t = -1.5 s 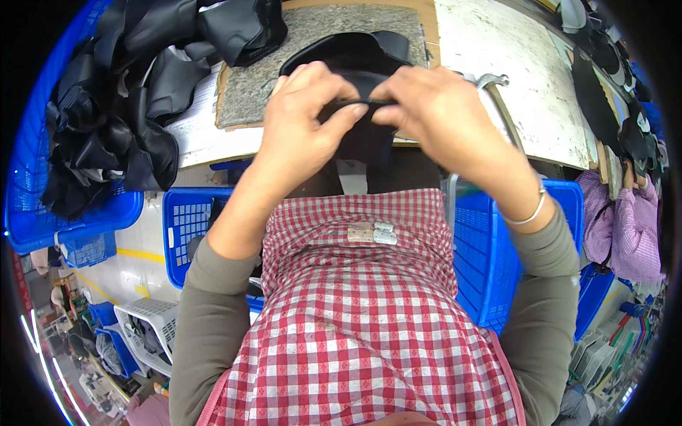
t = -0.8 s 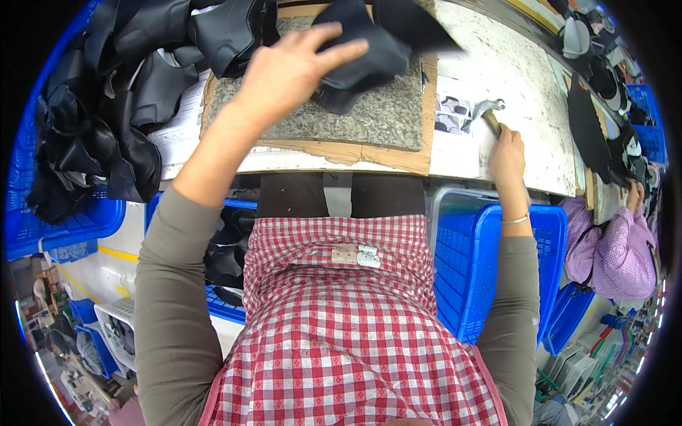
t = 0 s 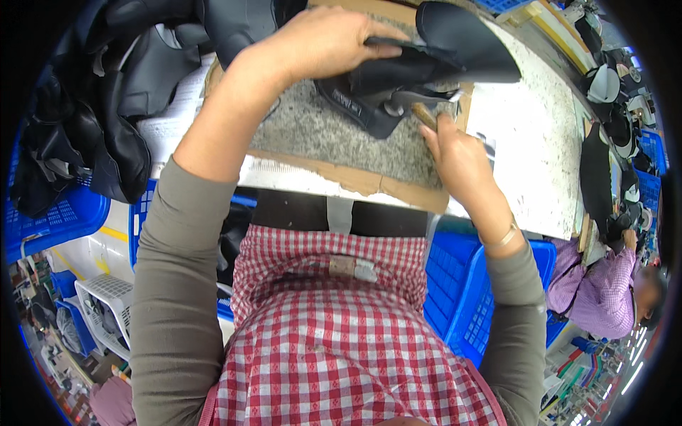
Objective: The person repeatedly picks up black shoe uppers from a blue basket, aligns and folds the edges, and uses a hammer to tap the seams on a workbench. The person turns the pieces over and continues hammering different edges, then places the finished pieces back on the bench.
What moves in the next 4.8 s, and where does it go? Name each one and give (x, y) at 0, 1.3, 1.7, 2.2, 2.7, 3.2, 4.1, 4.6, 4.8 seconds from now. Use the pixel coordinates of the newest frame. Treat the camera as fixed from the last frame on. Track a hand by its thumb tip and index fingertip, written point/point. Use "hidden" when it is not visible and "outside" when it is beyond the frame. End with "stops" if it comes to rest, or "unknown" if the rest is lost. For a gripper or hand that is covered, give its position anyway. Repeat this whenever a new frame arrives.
wooden-handled metal hammer: (426, 115) (438, 127) (444, 124) (429, 123) (446, 149) (412, 153) (369, 92) (391, 88) (401, 95)
black leather shoe upper: (410, 66) (363, 84) (404, 56) (376, 96) (258, 161) hidden hidden hidden hidden
black leather shoe upper: (243, 21) (243, 21) (243, 21) (243, 21) (243, 21) (258, 20) (376, 69) (375, 72) (378, 59)
left hand: (395, 55)/(401, 44) (372, 52)/(391, 8) (399, 53)/(447, 37) (364, 108)/(374, 61) (230, 193)/(227, 137) (250, 51)/(252, 6) (369, 45)/(367, 35) (362, 45)/(361, 32) (329, 73)/(318, 34)
right hand: (419, 124)/(440, 119) (429, 143)/(441, 145) (433, 142)/(447, 143) (424, 132)/(440, 131) (439, 160)/(448, 157) (410, 172)/(416, 165) (367, 100)/(386, 94) (396, 98)/(416, 97) (398, 109)/(413, 108)

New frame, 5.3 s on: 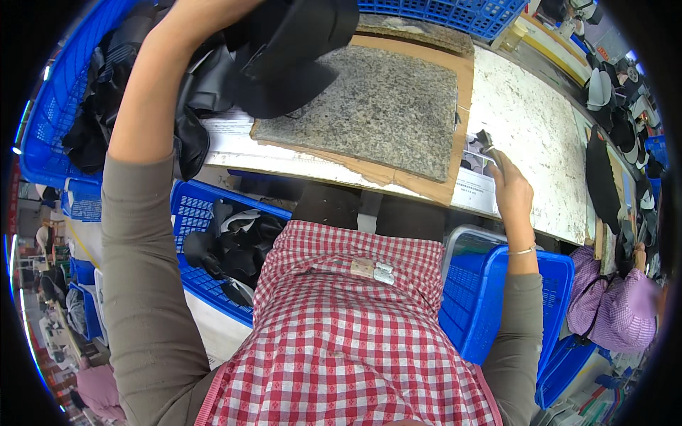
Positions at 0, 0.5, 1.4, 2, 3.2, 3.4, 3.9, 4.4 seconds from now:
wooden-handled metal hammer: (493, 155) (483, 187) stops
black leather shoe upper: (290, 53) (360, 250) (383, 259) (378, 253) (373, 251) (372, 253) (387, 255) (390, 257)
left hand: outside (407, 171)/(413, 165) (415, 210)/(411, 215) (400, 217)/(391, 221) (399, 226)/(395, 231) (395, 222)/(390, 230) (402, 227)/(407, 229) (396, 220)/(407, 221)
right hand: (492, 165)/(498, 151) (378, 220)/(381, 190) (407, 237)/(417, 223) (398, 242)/(410, 229) (399, 252)/(413, 244) (397, 251)/(406, 243) (407, 250)/(424, 239) (407, 243)/(424, 237)

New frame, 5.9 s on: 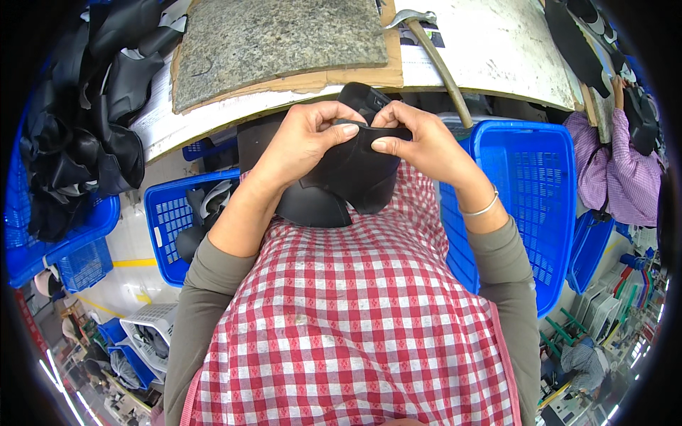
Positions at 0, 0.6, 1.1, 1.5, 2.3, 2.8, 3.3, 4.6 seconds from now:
wooden-handled metal hammer: (432, 53) (432, 53) (430, 42) (422, 8) (322, 35) (333, 14) (337, 18) (319, 31)
black leather shoe upper: (346, 170) (338, 84) (258, 1) outside outside outside (247, 35) (255, 40)
left hand: (359, 132)/(363, 125) (311, 74)/(295, 58) (243, 44)/(256, 1) outside outside (238, 21)/(206, 15) outside (244, 65)/(227, 8)
right hand: (373, 145)/(378, 128) (378, 114)/(390, 84) (450, 65)/(441, 36) (443, 49)/(452, 43) (346, 50)/(359, 37) (350, 39)/(362, 28) (356, 42)/(369, 29) (341, 52)/(353, 38)

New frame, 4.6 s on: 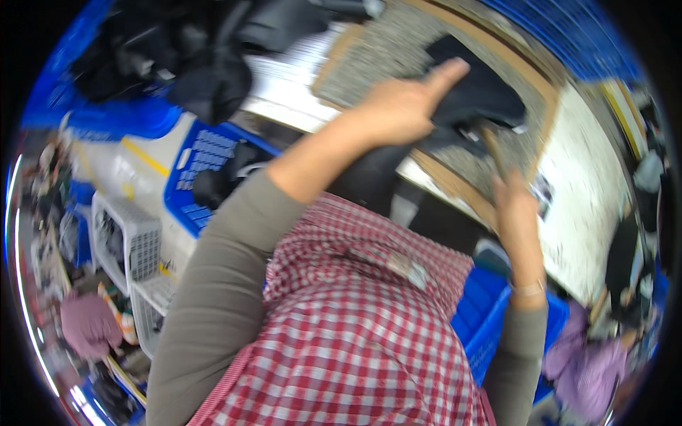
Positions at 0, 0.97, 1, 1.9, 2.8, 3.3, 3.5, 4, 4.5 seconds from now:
wooden-handled metal hammer: (494, 149) (506, 148) (507, 148) (510, 161) stops
black leather shoe upper: (211, 80) (211, 80) (214, 72) (399, 232) (411, 252) (408, 253) (414, 258) (407, 255) (420, 258)
left hand: (424, 117)/(459, 65) (222, 96)/(208, 56) (218, 92)/(210, 51) (417, 206)/(429, 176) (432, 207)/(433, 215) (436, 220)/(430, 222) (438, 229)/(432, 233) (429, 224)/(427, 227) (439, 228)/(444, 229)
right hand: (494, 177)/(506, 171) (510, 167)/(521, 158) (513, 167)/(524, 155) (450, 210)/(456, 179) (434, 235)/(444, 221) (438, 251)/(447, 235) (433, 254)/(444, 237) (432, 255)/(443, 244) (438, 249)/(452, 241)

